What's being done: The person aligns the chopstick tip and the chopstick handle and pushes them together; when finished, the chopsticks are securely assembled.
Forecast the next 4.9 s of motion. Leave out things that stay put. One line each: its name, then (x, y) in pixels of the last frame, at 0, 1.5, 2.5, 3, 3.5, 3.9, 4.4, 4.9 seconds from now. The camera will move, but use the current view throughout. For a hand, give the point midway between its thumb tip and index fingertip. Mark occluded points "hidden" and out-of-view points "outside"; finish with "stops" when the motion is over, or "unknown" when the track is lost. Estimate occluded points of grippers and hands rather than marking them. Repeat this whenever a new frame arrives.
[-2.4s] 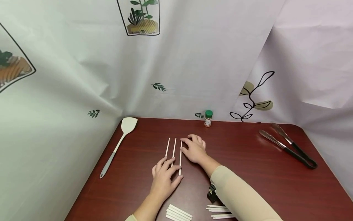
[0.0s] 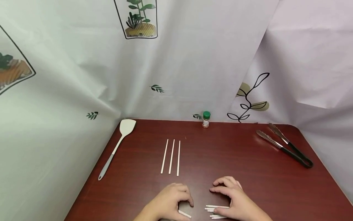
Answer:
white chopstick handle: (183, 213) (183, 207) (187, 193) (191, 196) (192, 195) (194, 197) stops
white chopstick tip: (218, 206) (217, 205) (219, 195) (219, 197) (217, 198) (214, 200) stops
left hand: (190, 218) (188, 215) (191, 197) (195, 201) (195, 199) (197, 202) (198, 204) (198, 205)
right hand: (210, 205) (210, 214) (210, 199) (208, 202) (206, 202) (205, 204) stops

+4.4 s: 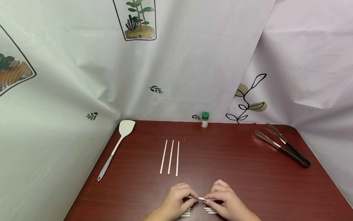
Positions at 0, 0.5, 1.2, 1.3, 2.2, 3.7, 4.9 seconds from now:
white chopstick handle: (193, 197) (193, 198) (193, 198) (193, 198) (195, 199) (200, 200) (194, 184)
white chopstick tip: (213, 200) (213, 200) (213, 199) (212, 199) (213, 199) (215, 180) (193, 163)
left hand: (196, 203) (197, 205) (197, 204) (197, 204) (198, 205) (200, 211) (193, 193)
right hand: (203, 204) (203, 204) (204, 203) (204, 203) (204, 203) (214, 175) (191, 161)

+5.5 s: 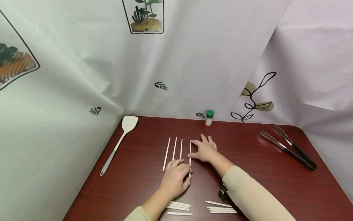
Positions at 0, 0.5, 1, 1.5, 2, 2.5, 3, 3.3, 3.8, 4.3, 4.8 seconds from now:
white chopstick handle: (180, 204) (180, 204) (180, 204) (180, 204) (181, 204) (181, 204) (183, 204) (183, 203) (184, 203) (184, 201) (190, 197)
white chopstick tip: (218, 204) (218, 204) (218, 204) (218, 204) (218, 204) (218, 204) (219, 207) (217, 207) (218, 204) (219, 196) (219, 197)
bunch of white chopstick handles: (179, 209) (179, 209) (179, 209) (179, 209) (179, 209) (186, 212) (189, 210) (189, 211) (191, 211) (194, 212) (194, 212)
left hand: (189, 177) (187, 174) (186, 174) (191, 181) (191, 204) (187, 215) (188, 213) (188, 213) (188, 211) (189, 206) (197, 202)
right hand: (187, 149) (185, 147) (185, 146) (199, 160) (216, 196) (210, 210) (211, 214) (210, 212) (211, 207) (210, 198) (209, 198)

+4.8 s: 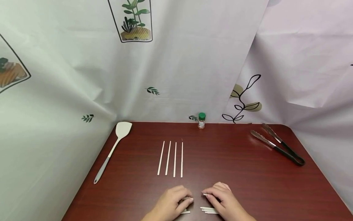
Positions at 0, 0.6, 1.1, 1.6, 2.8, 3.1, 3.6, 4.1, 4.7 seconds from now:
white chopstick handle: (185, 198) (190, 199) (190, 199) (191, 199) (191, 199) (192, 199) (191, 200) (191, 200) (190, 192)
white chopstick tip: (212, 196) (211, 202) (210, 202) (209, 203) (209, 202) (210, 199) (210, 200) (210, 201) (209, 188)
right hand: (202, 198) (200, 205) (200, 206) (200, 206) (200, 204) (201, 203) (201, 205) (201, 205) (207, 192)

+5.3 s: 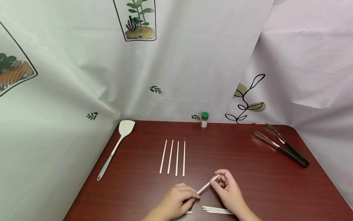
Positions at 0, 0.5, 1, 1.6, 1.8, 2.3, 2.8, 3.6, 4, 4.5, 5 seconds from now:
white chopstick handle: (197, 193) (199, 196) (200, 193) (194, 178) (193, 173) (191, 170) stops
white chopstick tip: (212, 180) (208, 174) (203, 171) (193, 158) (192, 154) (191, 152) stops
left hand: (196, 203) (199, 205) (199, 202) (194, 186) (192, 180) (191, 178) (192, 178) (191, 176) (192, 178) (190, 197) (190, 214)
right hand: (211, 180) (207, 169) (200, 168) (191, 159) (190, 157) (190, 160) (190, 160) (193, 156) (197, 160) (203, 180) (206, 201)

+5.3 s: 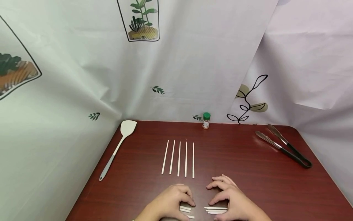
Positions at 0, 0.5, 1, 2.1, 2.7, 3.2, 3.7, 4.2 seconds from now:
white chopstick handle: (184, 207) (185, 204) (184, 202) (186, 201) (186, 193) (188, 191) (193, 196) (193, 196)
white chopstick tip: (216, 208) (215, 207) (215, 206) (216, 208) (215, 194) (215, 194) (213, 198) (213, 199)
bunch of white chopstick handles: (185, 213) (186, 207) (186, 205) (189, 204) (192, 205) stops
left hand: (191, 218) (192, 213) (186, 209) (189, 207) (191, 198) (191, 197) (196, 202) (196, 202)
right hand: (210, 216) (209, 214) (209, 213) (208, 214) (205, 197) (205, 199) (203, 202) (204, 202)

